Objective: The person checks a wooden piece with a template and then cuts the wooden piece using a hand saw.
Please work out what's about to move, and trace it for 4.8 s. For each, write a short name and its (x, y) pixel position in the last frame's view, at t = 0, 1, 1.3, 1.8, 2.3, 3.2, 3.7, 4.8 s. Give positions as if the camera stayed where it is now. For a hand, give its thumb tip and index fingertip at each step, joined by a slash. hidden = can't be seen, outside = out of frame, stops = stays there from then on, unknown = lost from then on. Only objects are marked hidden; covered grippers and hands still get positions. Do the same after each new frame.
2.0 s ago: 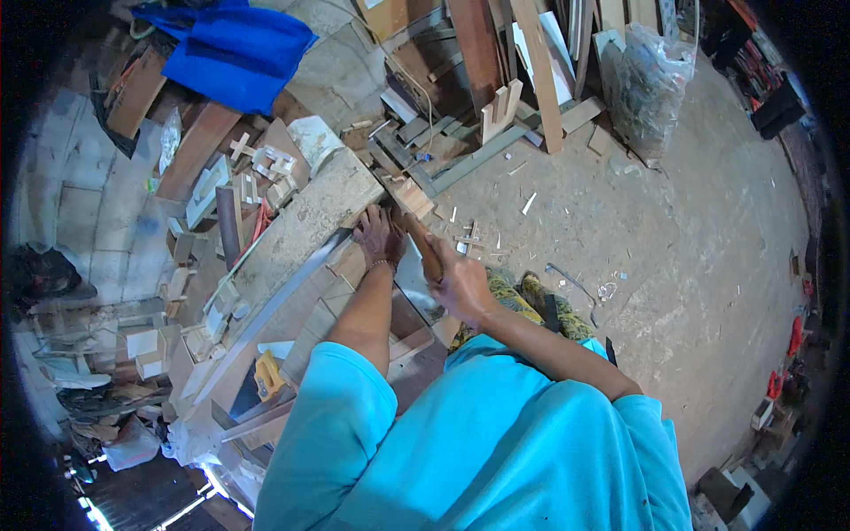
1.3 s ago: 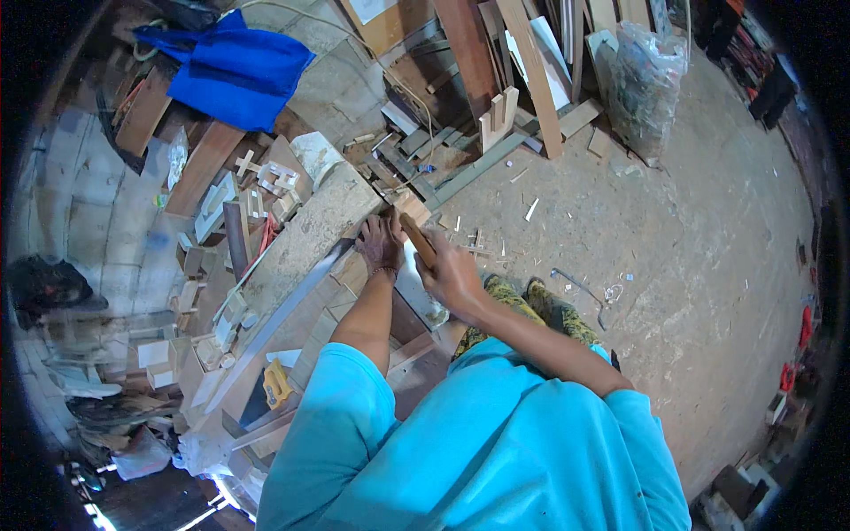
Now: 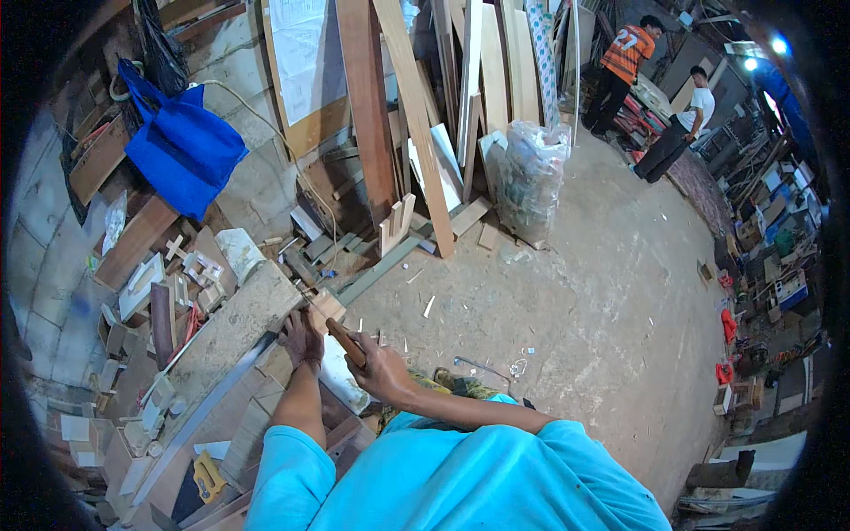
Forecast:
hand saw with brown wooden handle: (340, 335) (354, 322) (358, 324) (354, 328) (354, 326) (351, 327) stops
left hand: (309, 325)/(304, 312) (325, 337)/(300, 311) (332, 337)/(300, 305) (332, 334)/(301, 305) (344, 343)/(316, 316) (333, 328)/(309, 317) stops
right hand: (348, 361)/(352, 337) (377, 341)/(377, 322) (382, 337)/(383, 321) (379, 344)/(381, 326) (378, 347)/(380, 327) (376, 350)/(377, 328) (376, 352)/(378, 331) (369, 356)/(374, 335)

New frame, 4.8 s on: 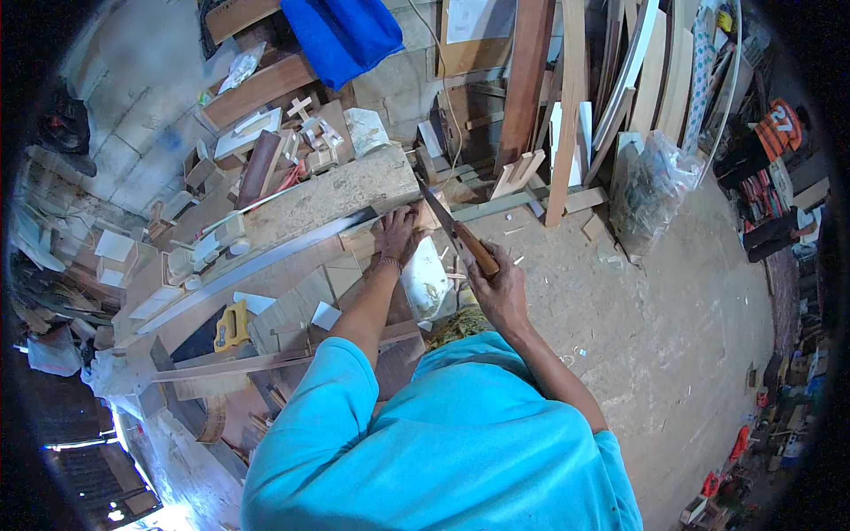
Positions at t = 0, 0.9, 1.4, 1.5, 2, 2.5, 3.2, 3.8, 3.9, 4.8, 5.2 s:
hand saw with brown wooden handle: (458, 230) (454, 230) (452, 228) (446, 230) (448, 229) (448, 232) (452, 230) (444, 217) (447, 227) (440, 211) (440, 208)
left hand: (429, 233)/(414, 213) (429, 232)/(416, 211) (418, 225)/(411, 215) (413, 223)/(409, 212) (413, 210)/(410, 189) (416, 223)/(416, 205) (425, 233)/(416, 211) (423, 234)/(420, 217) stops
right hand: (470, 262)/(481, 245) (465, 262)/(477, 245) (457, 262)/(468, 245) (455, 264)/(466, 246) (455, 269)/(466, 247) (455, 268)/(466, 246) (459, 271)/(471, 250) (449, 247)/(457, 228) (454, 264)/(463, 243) (446, 239)/(453, 221) (447, 239)/(457, 219)

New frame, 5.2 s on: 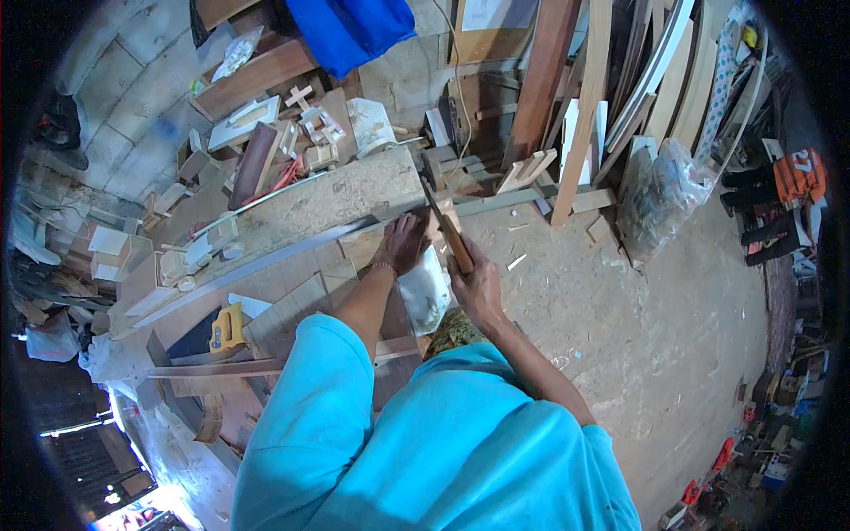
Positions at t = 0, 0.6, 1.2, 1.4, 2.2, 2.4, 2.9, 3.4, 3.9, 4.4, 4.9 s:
hand saw with brown wooden handle: (446, 223) (453, 238) (449, 220) (442, 227) (458, 240) (449, 243) (445, 227) (441, 230) (450, 224) (444, 230) (459, 256)
left hand: (428, 244)/(427, 220) (430, 242)/(422, 223) (430, 241)/(428, 218) (424, 243)/(425, 220) (427, 241)/(424, 219) (421, 241)/(417, 222) (429, 242)/(426, 219) (424, 234)/(423, 217) (425, 239)/(422, 226) (412, 231)/(414, 222) (417, 227)/(415, 219)
right hand: (453, 257)/(464, 235) (458, 278)/(468, 253) (456, 250)/(463, 231) (450, 266)/(459, 240) (465, 278)/(475, 256) (460, 283)/(470, 261) (450, 262)/(461, 239) (448, 265)/(458, 243) (457, 259)/(467, 242) (443, 273)/(457, 246) (461, 301)/(474, 275)

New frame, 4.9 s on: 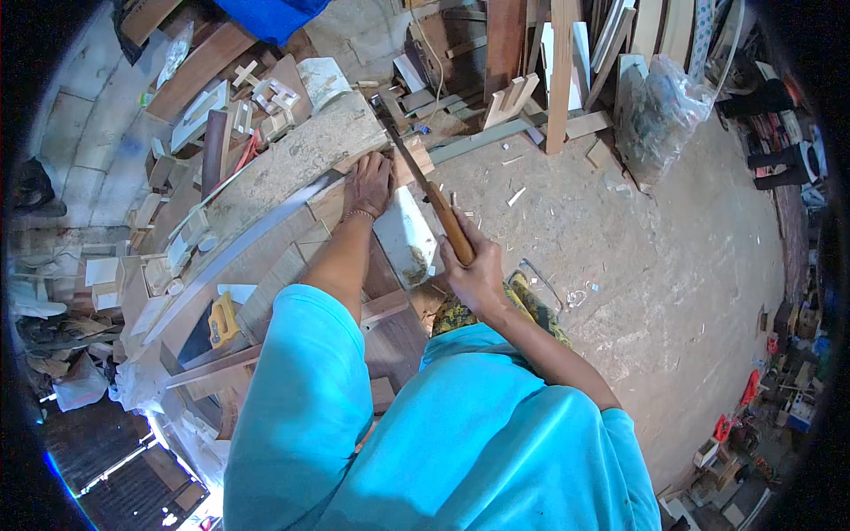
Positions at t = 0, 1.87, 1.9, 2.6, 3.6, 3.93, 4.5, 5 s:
hand saw with brown wooden handle: (430, 192) (434, 182) (436, 184) (421, 172) (416, 190) (429, 193) (422, 188) (409, 161)
right hand: (441, 243)/(452, 211) (449, 212)/(455, 186) (455, 210)/(459, 188) (434, 208)/(442, 182) (428, 236)/(437, 203) (443, 251)/(455, 219) (438, 241)/(449, 208) (423, 199)/(428, 171)

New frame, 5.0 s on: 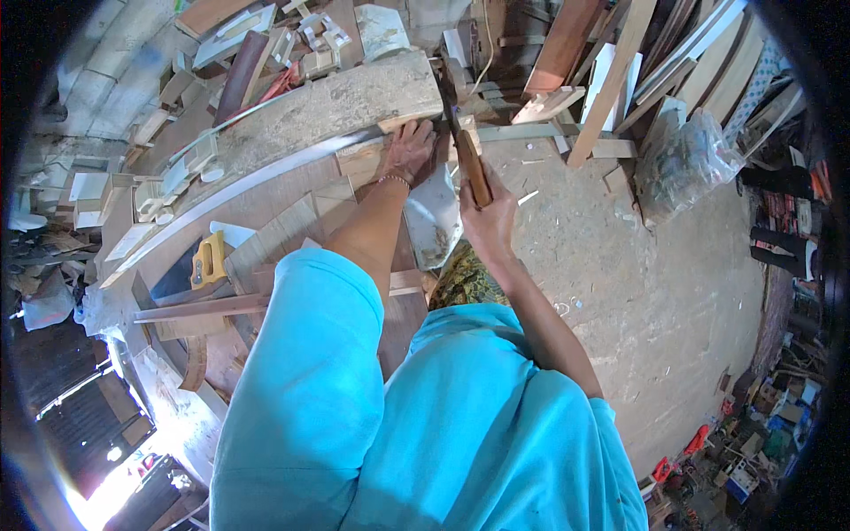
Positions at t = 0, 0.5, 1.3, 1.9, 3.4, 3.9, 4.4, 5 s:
hand saw with brown wooden handle: (462, 142) (461, 146) (460, 123) (466, 143) (594, 240) (612, 273) (554, 249) (522, 211)
flat light wooden piece: (404, 153) (402, 152) (403, 156) (404, 148) (487, 195) (506, 220) (455, 210) (430, 186)
left hand: (426, 146)/(428, 137) (430, 149)/(433, 138) (433, 148)/(435, 127) (420, 142)/(420, 134) (509, 175)/(510, 163) (537, 204)/(539, 193) (493, 201)/(489, 196) (472, 168)/(462, 161)
right hand: (466, 185)/(478, 158) (473, 184)/(483, 158) (465, 162)/(477, 140) (463, 191)/(479, 161) (616, 267)/(613, 245) (639, 304)/(640, 279) (580, 264)/(586, 237) (534, 244)/(543, 226)

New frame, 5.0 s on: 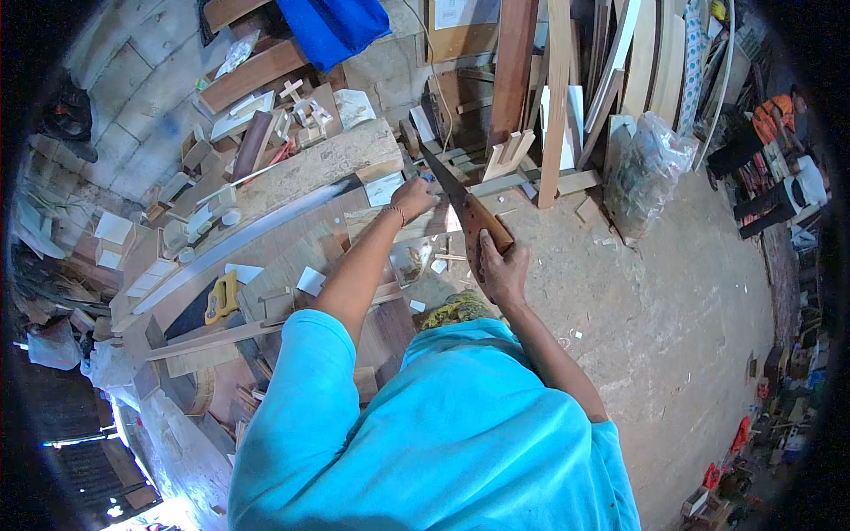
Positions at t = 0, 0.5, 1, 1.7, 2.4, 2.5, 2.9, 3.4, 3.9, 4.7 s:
hand saw with brown wooden handle: (469, 212) (466, 214) (477, 211) (498, 204) (511, 208) (527, 196) (512, 195) (485, 205) (468, 195) (439, 182)
flat light wooden piece: (404, 223) (402, 224) (403, 207) (421, 204) (428, 186) (434, 194) (409, 196) (382, 203) (386, 206) (387, 212)
left hand: (434, 202)/(427, 200) (432, 205)/(425, 201) (430, 200)/(431, 197) (452, 198)/(454, 195) (458, 204)/(460, 201) (455, 199)/(456, 191) (426, 190)/(420, 178) (408, 196)/(402, 177) (417, 211)/(405, 187) (422, 213)/(408, 187)
right hand: (483, 233)/(491, 224) (476, 236)/(485, 222) (498, 217)/(493, 219) (518, 203)/(517, 210) (536, 200)/(535, 206) (552, 198)/(548, 198) (533, 203)/(531, 198) (500, 211)/(500, 208) (487, 212)/(496, 204) (453, 189)/(463, 179)

